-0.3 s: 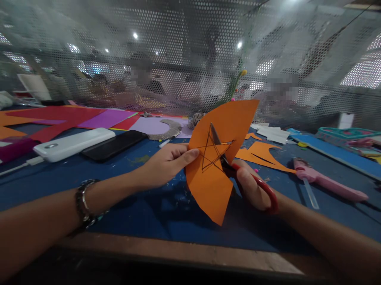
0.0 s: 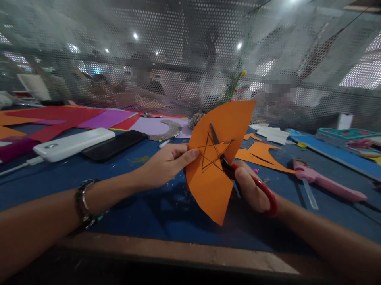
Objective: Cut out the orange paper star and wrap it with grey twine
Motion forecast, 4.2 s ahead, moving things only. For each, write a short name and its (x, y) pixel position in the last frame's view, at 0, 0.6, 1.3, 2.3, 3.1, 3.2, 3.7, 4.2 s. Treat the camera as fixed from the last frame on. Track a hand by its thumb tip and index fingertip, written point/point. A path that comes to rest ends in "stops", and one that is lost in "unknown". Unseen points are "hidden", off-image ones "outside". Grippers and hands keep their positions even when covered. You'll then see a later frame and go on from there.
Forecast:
left hand: (201, 153)/(195, 169) (201, 153)/(207, 165) (202, 158)/(199, 175) (199, 153)/(198, 169) (196, 151)/(198, 166) (197, 151)/(197, 166) (197, 151)/(200, 165) (198, 148)/(205, 156)

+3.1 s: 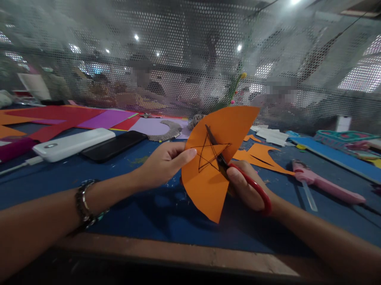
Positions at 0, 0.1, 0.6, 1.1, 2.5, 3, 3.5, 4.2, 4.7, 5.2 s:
orange paper with drawn star: (210, 155) (210, 155) (210, 155) (209, 154) (190, 123) (198, 138) (198, 148) (196, 153) (197, 148) (205, 151)
red and yellow handled scissors: (232, 169) (232, 169) (232, 169) (231, 168) (239, 157) (251, 156) (255, 164) (251, 165) (246, 163) (239, 164)
left hand: (197, 152)/(199, 167) (197, 152)/(198, 167) (197, 152)/(200, 166) (198, 149)/(206, 157) (182, 131)/(182, 130) (190, 142)/(190, 134) (189, 150)/(193, 145) (191, 156)/(200, 147) (192, 158)/(199, 149) (200, 166)/(204, 155)
right hand: (227, 166)/(232, 185) (228, 166)/(234, 185) (225, 165)/(234, 186) (225, 165)/(235, 183) (231, 148)/(235, 172) (239, 151)/(249, 171) (254, 149)/(267, 165) (245, 162)/(255, 180) (238, 151)/(247, 180) (236, 157)/(238, 180)

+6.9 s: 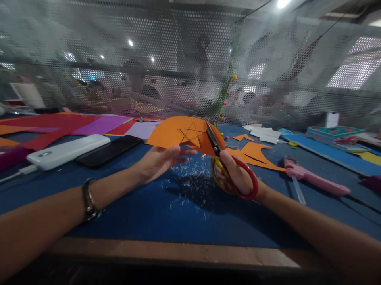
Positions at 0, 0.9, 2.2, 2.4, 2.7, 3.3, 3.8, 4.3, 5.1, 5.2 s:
orange paper with drawn star: (187, 134) (157, 124) (165, 129) (161, 127) (161, 127) (171, 135) stops
red and yellow handled scissors: (226, 160) (229, 165) (223, 171) (222, 171) (223, 171) (220, 169) stops
left hand: (186, 145)/(188, 143) (166, 129)/(171, 138) (180, 140)/(185, 157) (178, 137)/(182, 154) (176, 136)/(180, 153) (184, 148)/(188, 166) (184, 148)/(188, 167) (185, 148)/(188, 168) (185, 149)/(184, 170) (186, 149)/(184, 170)
right hand: (220, 147)/(223, 175) (236, 162)/(230, 184) (225, 176)/(221, 187) (225, 177)/(224, 187) (224, 172)/(224, 186) (220, 175)/(219, 182) (222, 175)/(225, 186) (220, 175)/(225, 185) stops

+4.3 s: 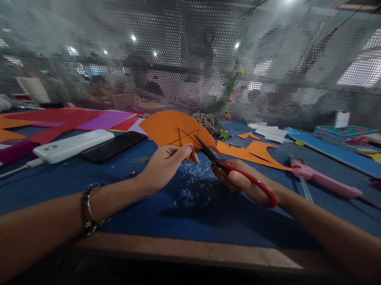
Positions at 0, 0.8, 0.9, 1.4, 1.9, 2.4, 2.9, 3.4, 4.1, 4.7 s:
orange paper with drawn star: (179, 132) (179, 130) (179, 130) (183, 136) (183, 136) (184, 137) (185, 138) (191, 136) (195, 138) (195, 138)
left hand: (191, 145)/(194, 165) (192, 146)/(190, 167) (192, 146)/(190, 167) (196, 151)/(195, 173) (195, 152)/(193, 173) (198, 154)/(197, 176) (198, 155)/(197, 176) (188, 138)/(196, 149) (187, 134)/(196, 144) (178, 128)/(188, 133)
right hand: (229, 174)/(231, 184) (228, 173)/(233, 181) (228, 176)/(231, 182) (229, 178)/(228, 183) (230, 179)/(229, 183) (229, 182)/(226, 184) (228, 182)/(228, 184) (232, 170)/(230, 181) (241, 169)/(236, 182) (238, 164)/(238, 178)

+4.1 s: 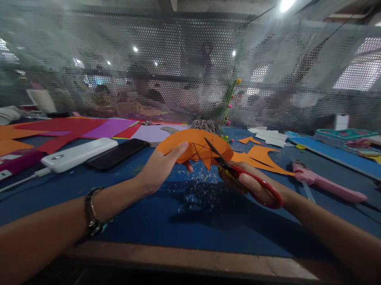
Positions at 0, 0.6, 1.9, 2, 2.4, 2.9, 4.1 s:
orange paper with drawn star: (197, 146) (197, 146) (210, 150) stops
left hand: (189, 143)/(198, 152) (180, 136)/(190, 141) (196, 156)/(198, 157) (196, 156)/(197, 157) (195, 155)/(193, 158) stops

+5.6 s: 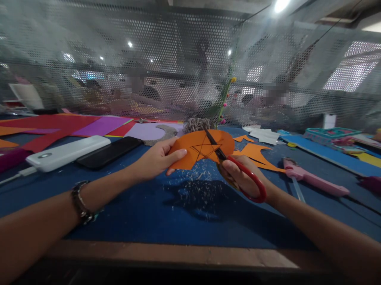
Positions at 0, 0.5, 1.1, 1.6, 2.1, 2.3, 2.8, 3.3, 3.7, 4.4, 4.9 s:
orange paper with drawn star: (201, 147) (197, 157) (201, 161) (202, 153) (189, 131) (185, 128) (181, 125) (185, 126) (183, 126) (189, 129) (188, 130)
red and yellow handled scissors: (229, 162) (235, 148) (234, 151) (234, 153) (225, 159) (223, 161) (222, 168) (223, 171) stops
left hand: (189, 152)/(185, 157) (189, 155)/(188, 151) (199, 166)/(197, 161) (205, 175)/(204, 177) (190, 150)/(187, 158) (188, 146)/(186, 153) (188, 145)/(186, 153) (189, 147)/(187, 156) (189, 147)/(185, 156) (190, 150)/(184, 161) (189, 151)/(185, 163)
right hand: (222, 160)/(233, 176) (221, 153)/(230, 167) (213, 167)/(224, 164) (209, 165)/(222, 164) (209, 166)/(218, 172) (213, 169)/(221, 175) (213, 179)/(220, 176) (212, 183)/(217, 178) (214, 182)/(213, 177) (226, 182)/(220, 183) (229, 181)/(221, 182)

